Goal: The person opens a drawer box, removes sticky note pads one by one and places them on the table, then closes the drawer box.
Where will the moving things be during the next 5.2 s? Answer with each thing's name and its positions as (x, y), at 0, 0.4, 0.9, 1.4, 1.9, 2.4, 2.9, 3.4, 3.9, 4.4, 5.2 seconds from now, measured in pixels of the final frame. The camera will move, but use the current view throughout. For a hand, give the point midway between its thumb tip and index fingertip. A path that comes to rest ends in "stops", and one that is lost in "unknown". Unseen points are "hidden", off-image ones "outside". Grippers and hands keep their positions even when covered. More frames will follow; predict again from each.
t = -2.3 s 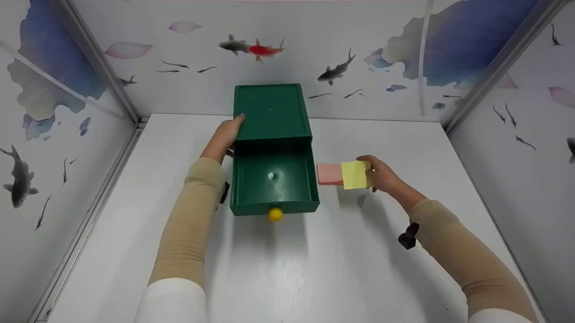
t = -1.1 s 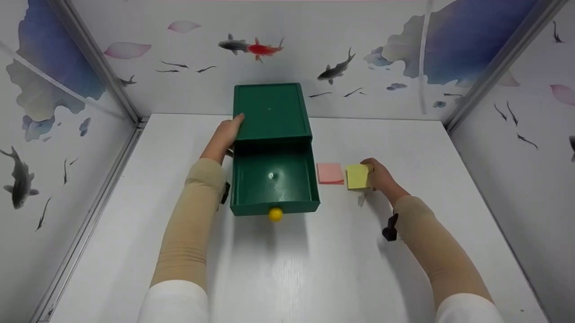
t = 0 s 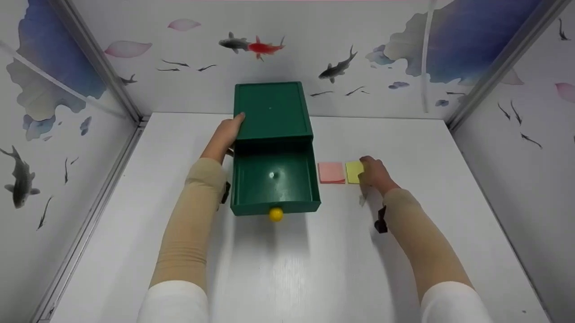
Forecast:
right hand: (364, 169) (364, 169) (367, 170) (366, 168) (367, 176) (359, 184) (351, 194) (340, 200) (329, 206) (319, 199) (319, 207)

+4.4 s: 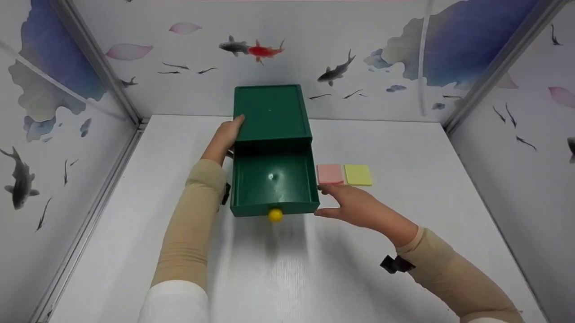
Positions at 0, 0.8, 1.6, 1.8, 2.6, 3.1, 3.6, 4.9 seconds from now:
green drawer with yellow knob: (274, 180) (275, 181) (275, 174) (275, 172) (273, 165) (273, 161) (273, 158) (273, 151)
right hand: (318, 200) (318, 207) (320, 196) (318, 192) (316, 179) (314, 171) (312, 164) (311, 154)

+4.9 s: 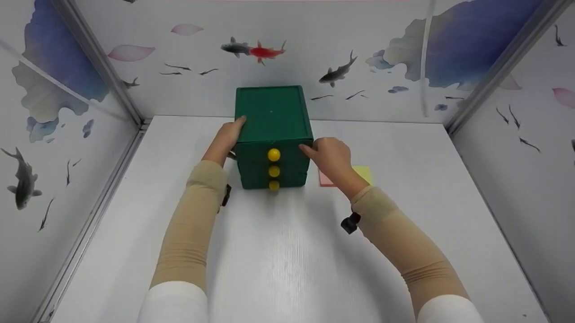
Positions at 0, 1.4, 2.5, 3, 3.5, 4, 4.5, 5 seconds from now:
right hand: (312, 156) (289, 175) (280, 180) (282, 180) (285, 182) (288, 188) (288, 193) (287, 197)

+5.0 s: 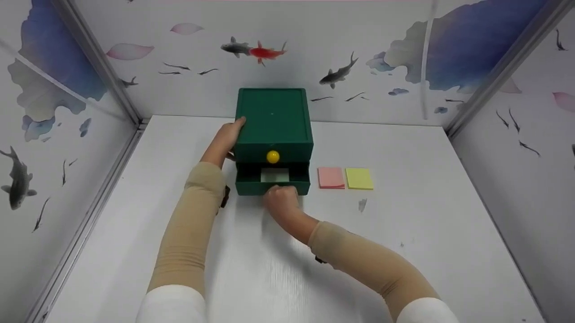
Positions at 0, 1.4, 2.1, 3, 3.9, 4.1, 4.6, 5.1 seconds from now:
green drawer with yellow knob: (273, 179) (276, 185) (278, 188) (279, 192) stops
right hand: (286, 199) (289, 212) (290, 220) (294, 228) (294, 234) (294, 236) (291, 228) (291, 208)

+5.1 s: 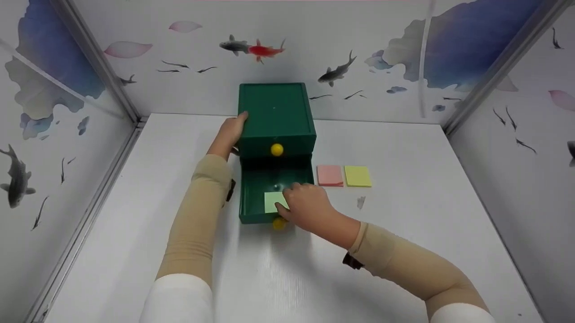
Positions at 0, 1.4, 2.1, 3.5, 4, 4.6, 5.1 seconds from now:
light green sticky note pad: (275, 202) (275, 202) (278, 204) (278, 204) (285, 199) (301, 192) (327, 184)
right hand: (291, 205) (279, 187) (280, 188) (290, 200) (293, 191) (310, 181) (336, 176)

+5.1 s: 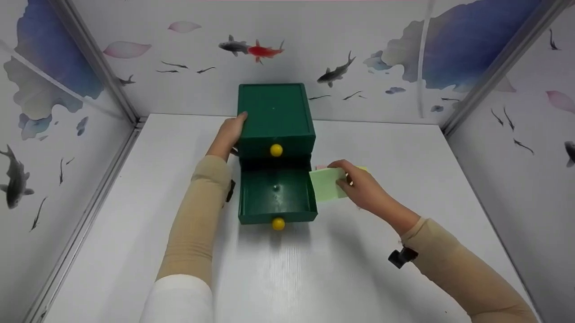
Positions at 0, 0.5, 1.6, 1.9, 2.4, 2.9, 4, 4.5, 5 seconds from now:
light green sticky note pad: (328, 184) (340, 186) (338, 202) (333, 202) stops
right hand: (335, 176) (349, 179) (346, 194) (341, 194) (341, 195) (340, 194) (340, 197) (337, 207) (330, 214)

